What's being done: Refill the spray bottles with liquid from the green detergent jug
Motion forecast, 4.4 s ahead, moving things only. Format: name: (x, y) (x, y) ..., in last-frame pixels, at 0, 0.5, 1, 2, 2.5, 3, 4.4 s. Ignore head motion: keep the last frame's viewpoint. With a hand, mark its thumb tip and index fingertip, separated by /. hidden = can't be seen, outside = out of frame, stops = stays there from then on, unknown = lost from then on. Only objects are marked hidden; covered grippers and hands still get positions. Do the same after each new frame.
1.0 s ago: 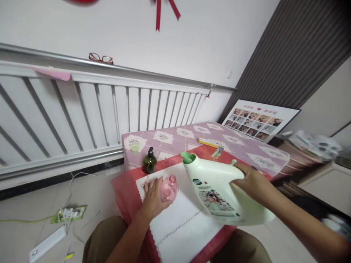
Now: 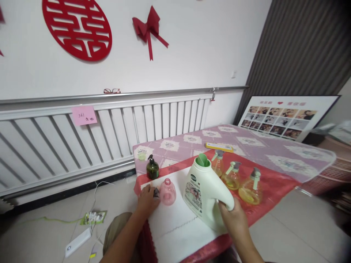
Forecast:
pink translucent bottle: (167, 193) (167, 193) (167, 193) (167, 193) (169, 190) (169, 208) (169, 216)
grey and pink spray head: (155, 192) (154, 195) (138, 194) (169, 232) (219, 201) (224, 195) (172, 193)
left hand: (157, 200)/(155, 189) (155, 200)/(154, 192) (141, 195)/(142, 194) (164, 241)/(168, 232) (172, 196)/(164, 179) (172, 216)/(167, 193) (171, 225)/(165, 199)
right hand: (220, 199)/(222, 198) (221, 199)/(223, 199) (221, 199)/(223, 198) (177, 233)/(166, 222) (210, 212)/(210, 206) (209, 201)/(211, 191) (166, 204)/(162, 198)

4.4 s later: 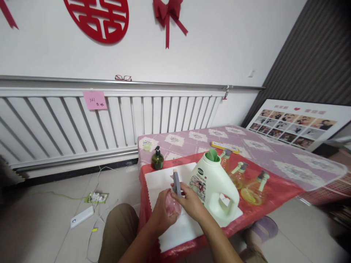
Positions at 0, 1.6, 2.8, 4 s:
grey and pink spray head: (177, 184) (177, 189) (175, 191) (175, 193)
left hand: (175, 213)/(170, 189) (175, 211)/(170, 189) (175, 196)/(177, 188) (177, 207)/(171, 191)
right hand: (173, 193)/(169, 187) (169, 193)/(172, 189) (177, 198)/(176, 185) (173, 196)/(172, 189)

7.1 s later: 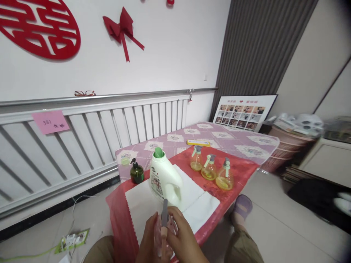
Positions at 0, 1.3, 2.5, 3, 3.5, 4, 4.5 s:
pink translucent bottle: (162, 237) (192, 172) stops
grey and pink spray head: (165, 218) (195, 159) stops
left hand: (170, 239)/(159, 213) (151, 213)/(153, 217) (149, 214)/(153, 214) (148, 215)/(152, 215) (149, 214)/(153, 215) (149, 210)/(152, 213) (137, 182)/(133, 177)
right hand: (166, 228)/(160, 214) (192, 162)/(193, 162) unknown

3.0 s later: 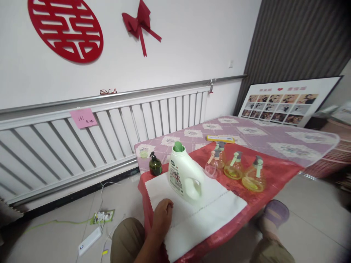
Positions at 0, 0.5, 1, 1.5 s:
left hand: (168, 207)/(172, 207) (169, 206)/(173, 207) (169, 203)/(172, 206) (156, 175)/(152, 171)

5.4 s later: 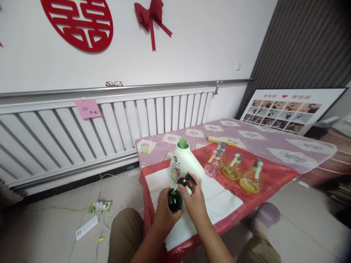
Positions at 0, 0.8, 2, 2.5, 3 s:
black pump head: (185, 180) (193, 196) (154, 168) stops
left hand: (178, 209)/(170, 188) (167, 201)/(166, 194) (155, 170)/(157, 168) (155, 170)/(158, 165) (178, 224)/(166, 190)
right hand: (181, 184)/(186, 173) (187, 196)/(187, 186) unknown

